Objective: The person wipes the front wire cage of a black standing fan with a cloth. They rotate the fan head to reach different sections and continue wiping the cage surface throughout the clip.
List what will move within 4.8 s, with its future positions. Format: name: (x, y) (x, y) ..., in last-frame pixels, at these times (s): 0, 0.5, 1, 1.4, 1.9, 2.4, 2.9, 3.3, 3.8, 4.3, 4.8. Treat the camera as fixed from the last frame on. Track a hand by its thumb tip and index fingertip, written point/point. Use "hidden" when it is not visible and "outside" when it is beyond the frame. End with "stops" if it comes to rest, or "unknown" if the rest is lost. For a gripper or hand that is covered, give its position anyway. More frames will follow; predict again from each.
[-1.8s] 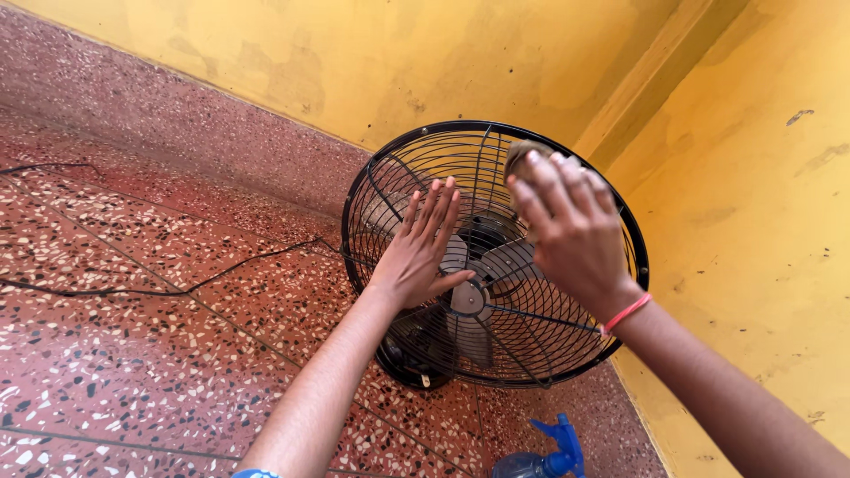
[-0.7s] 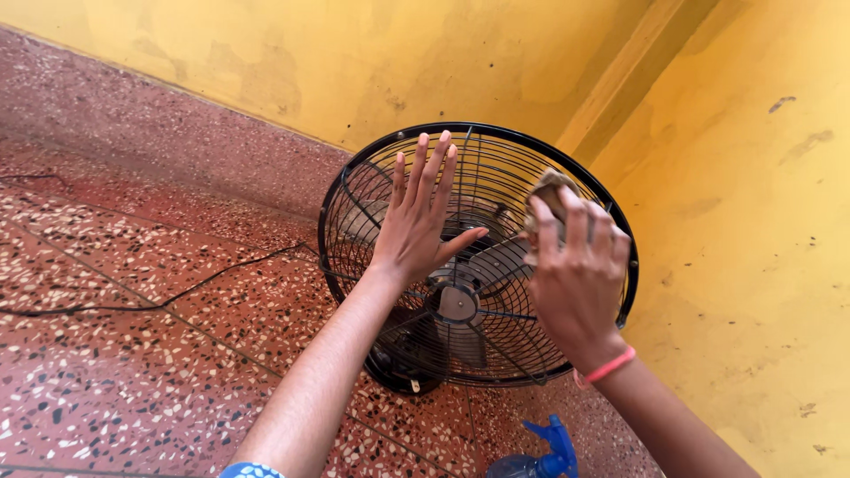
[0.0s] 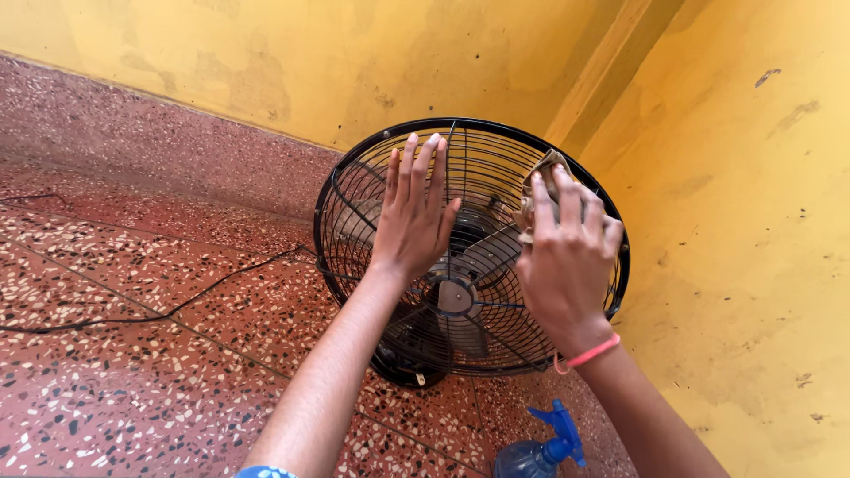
crumpled brown cloth: (542, 186) (520, 171) (462, 145) (559, 196) (508, 166) (504, 164) (552, 189) (487, 161) (521, 170) (529, 176) (521, 168)
right hand: (538, 236)/(540, 179) (504, 219)/(515, 164) (452, 200)/(460, 152) (543, 252)/(562, 188) (498, 221)/(507, 155) (484, 219)/(504, 152) (538, 235)/(556, 172) (472, 213)/(485, 151) (497, 219)/(518, 159) (515, 221)/(527, 165) (500, 218)/(518, 160)

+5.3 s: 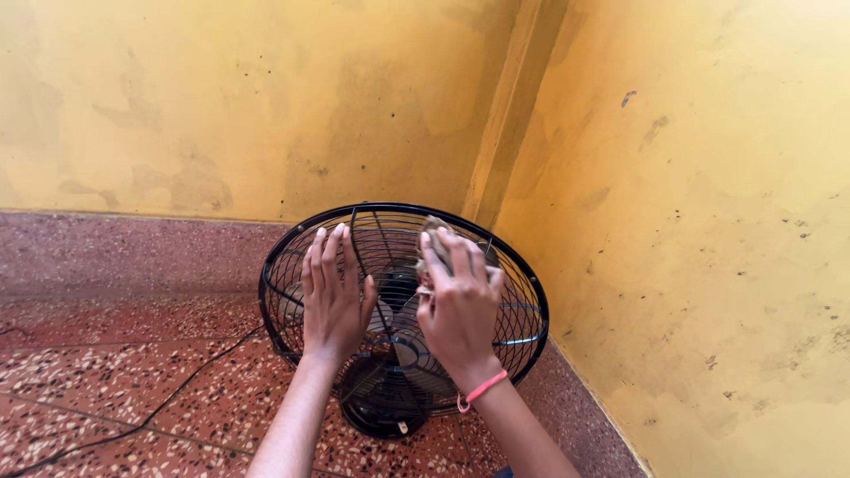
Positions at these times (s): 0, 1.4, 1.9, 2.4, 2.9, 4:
crumpled brown cloth: (434, 243) (455, 258) (425, 239) (415, 219) (452, 222) (480, 233)
left hand: (370, 277)/(344, 230) (397, 251)/(389, 200) (395, 253)/(390, 204) (395, 249)/(385, 204) (402, 250)/(389, 205) (399, 225)/(398, 199)
right hand: (435, 283)/(427, 234) (445, 303)/(452, 245) (426, 285)/(423, 231) (412, 251)/(418, 198) (446, 217)/(453, 219) (472, 232)/(476, 221)

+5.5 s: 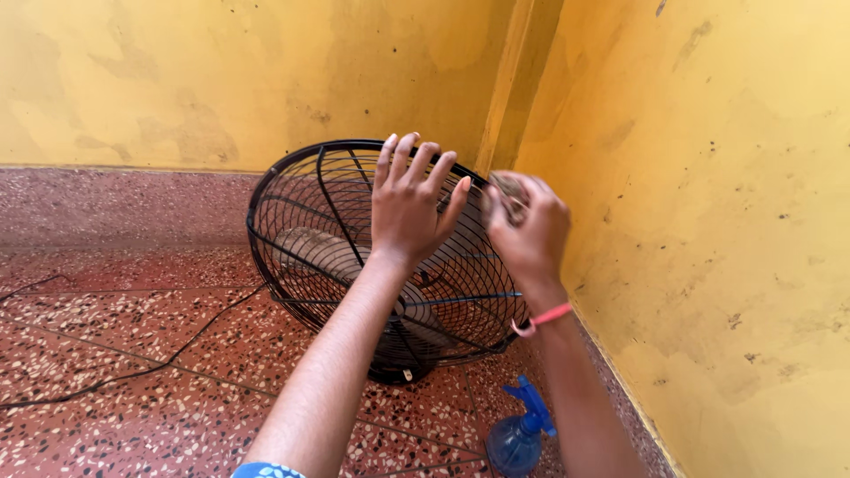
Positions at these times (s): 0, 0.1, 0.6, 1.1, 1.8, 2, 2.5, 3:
crumpled brown cloth: (506, 199) (488, 184) (532, 230) (536, 239) (542, 252) (508, 204) (546, 266) (519, 214)
left hand: (462, 178)/(447, 153) (461, 179)/(446, 155) (463, 182)/(449, 157) (462, 180)/(449, 152) (469, 196)/(446, 142) stops
right hand: (494, 191)/(499, 175) (479, 182)/(483, 166) (526, 219)/(531, 205) (529, 230)/(529, 221) (538, 242)/(538, 233) (504, 194)/(508, 181) (534, 251)/(535, 240) (505, 209)/(511, 190)

